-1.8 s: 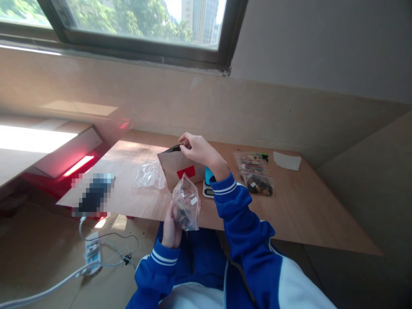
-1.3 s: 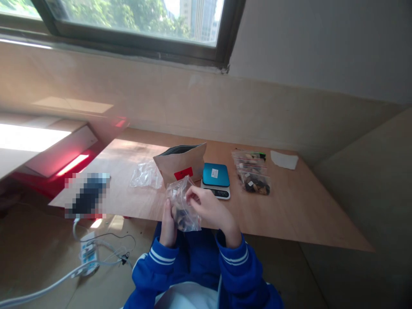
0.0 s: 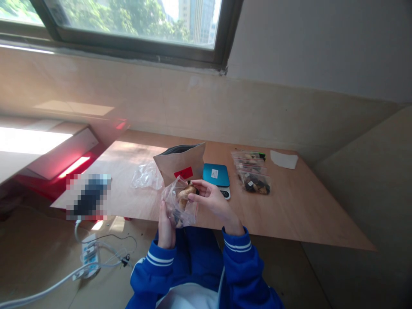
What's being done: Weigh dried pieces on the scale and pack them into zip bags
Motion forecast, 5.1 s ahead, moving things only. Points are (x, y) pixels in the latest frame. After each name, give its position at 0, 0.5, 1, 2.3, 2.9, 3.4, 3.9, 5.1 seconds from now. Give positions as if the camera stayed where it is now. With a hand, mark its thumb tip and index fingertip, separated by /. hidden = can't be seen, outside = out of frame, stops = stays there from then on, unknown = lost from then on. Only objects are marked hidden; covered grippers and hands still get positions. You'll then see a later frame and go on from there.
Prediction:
clear zip bag with white label: (179, 204) (178, 202) hidden (181, 207) (188, 210) (185, 210) (182, 211) hidden
thick tan dried piece: (187, 192) (187, 136) (177, 148) hidden hidden hidden hidden hidden
thin brown dried slice: hidden hidden hidden hidden hidden hidden (182, 223) (193, 152)
right hand: (188, 197)/(189, 183) (187, 137)/(189, 128) (181, 150)/(172, 144) (177, 222)/(173, 214) (178, 230)/(169, 217) (176, 228)/(174, 224) (174, 240)/(169, 226) (192, 155)/(191, 150)

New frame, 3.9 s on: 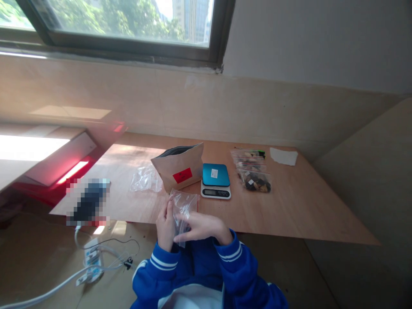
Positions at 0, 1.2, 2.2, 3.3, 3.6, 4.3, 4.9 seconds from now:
clear zip bag with white label: (183, 213) hidden (181, 212) (139, 179) stops
clear zip bag with red seal: (256, 180) (256, 180) (256, 180) (257, 180) (254, 186) (181, 219) (198, 218)
thin brown dried slice: (183, 225) (190, 153) hidden hidden hidden hidden hidden
right hand: (175, 242)/(170, 228) (190, 156)/(188, 151) (183, 187)/(178, 187) (252, 183)/(255, 177) (255, 181)/(251, 177) (194, 237)/(178, 220) (205, 220)/(205, 222)

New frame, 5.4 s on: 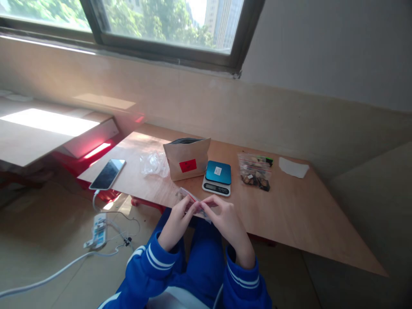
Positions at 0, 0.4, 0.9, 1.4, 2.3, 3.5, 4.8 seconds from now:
clear zip bag with red seal: (195, 206) (197, 189) (191, 190) (186, 190) (189, 193) (181, 185) (182, 185)
dark brown dried piece: hidden hidden hidden hidden (190, 195) (194, 137) hidden
left hand: (200, 203)/(199, 209) (197, 193)/(193, 202) (180, 185)/(188, 180) (179, 185)/(181, 178) (180, 181)/(188, 180) (171, 176)/(180, 174) (173, 176)/(181, 171)
right hand: (201, 203)/(200, 207) (212, 186)/(212, 190) (207, 180)/(207, 183) (197, 188)/(193, 181) (196, 203)/(185, 192) (196, 138)/(189, 133) (190, 158)/(188, 156)

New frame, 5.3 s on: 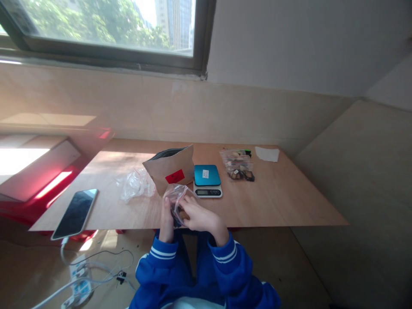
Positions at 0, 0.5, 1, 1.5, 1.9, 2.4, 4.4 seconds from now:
flat tan dried slice: (183, 214) (185, 214) (185, 204) (184, 192) (176, 146) (167, 154) hidden
blackish dried piece: hidden hidden (176, 223) (175, 221) (175, 222) (172, 222) (177, 147)
right hand: (181, 219)/(171, 209) (183, 225)/(174, 220) (183, 208)/(179, 204) (184, 189)/(184, 187) (177, 142)/(177, 142) (170, 153)/(167, 153) (175, 151)/(172, 143)

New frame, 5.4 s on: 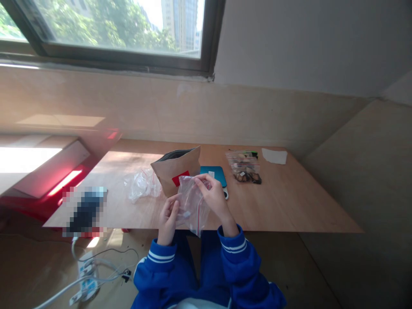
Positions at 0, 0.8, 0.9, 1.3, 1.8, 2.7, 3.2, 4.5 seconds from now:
clear zip bag with red seal: (191, 204) (132, 197) (135, 193) (144, 186) (141, 183) stops
clear zip bag with red seal: (247, 173) (247, 173) (242, 167) (254, 175) (264, 200) (195, 208) (197, 212) (214, 207)
left hand: (178, 202)/(180, 195) (114, 198)/(114, 192) (118, 190)/(116, 184) (143, 181)/(140, 174) (140, 178)/(137, 177) (197, 211)/(199, 214) (203, 218)/(203, 225) (196, 211)/(197, 198)
right hand: (195, 179)/(192, 181) (247, 168)/(243, 163) (248, 167)/(244, 163) (260, 175)/(259, 176) (275, 203)/(273, 205) (198, 215)/(200, 221) (205, 214)/(206, 218) (221, 192)/(223, 194)

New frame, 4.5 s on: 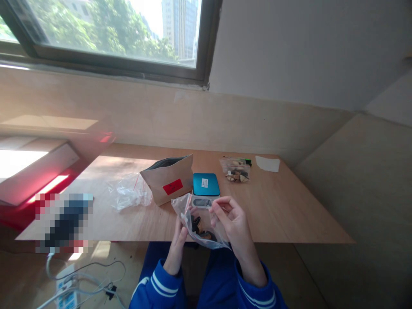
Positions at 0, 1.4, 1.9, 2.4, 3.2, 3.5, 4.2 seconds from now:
clear zip bag with red seal: (201, 223) (188, 229) (185, 226) (173, 221) (163, 223) (165, 223) (168, 221)
long dark dried pieces: (198, 227) (190, 227) (196, 222) (186, 169) (170, 160) hidden hidden
left hand: (186, 223)/(189, 207) (168, 216)/(179, 208) (169, 212)/(182, 210) (155, 215)/(169, 210) (143, 217)/(159, 217) (143, 217)/(153, 208) (151, 219)/(157, 207)
right hand: (212, 203)/(215, 205) (182, 238)/(182, 223) (187, 231)/(185, 216) (188, 178)/(187, 165) (167, 163)/(163, 159) (170, 161)/(164, 148) (169, 244)/(160, 247)

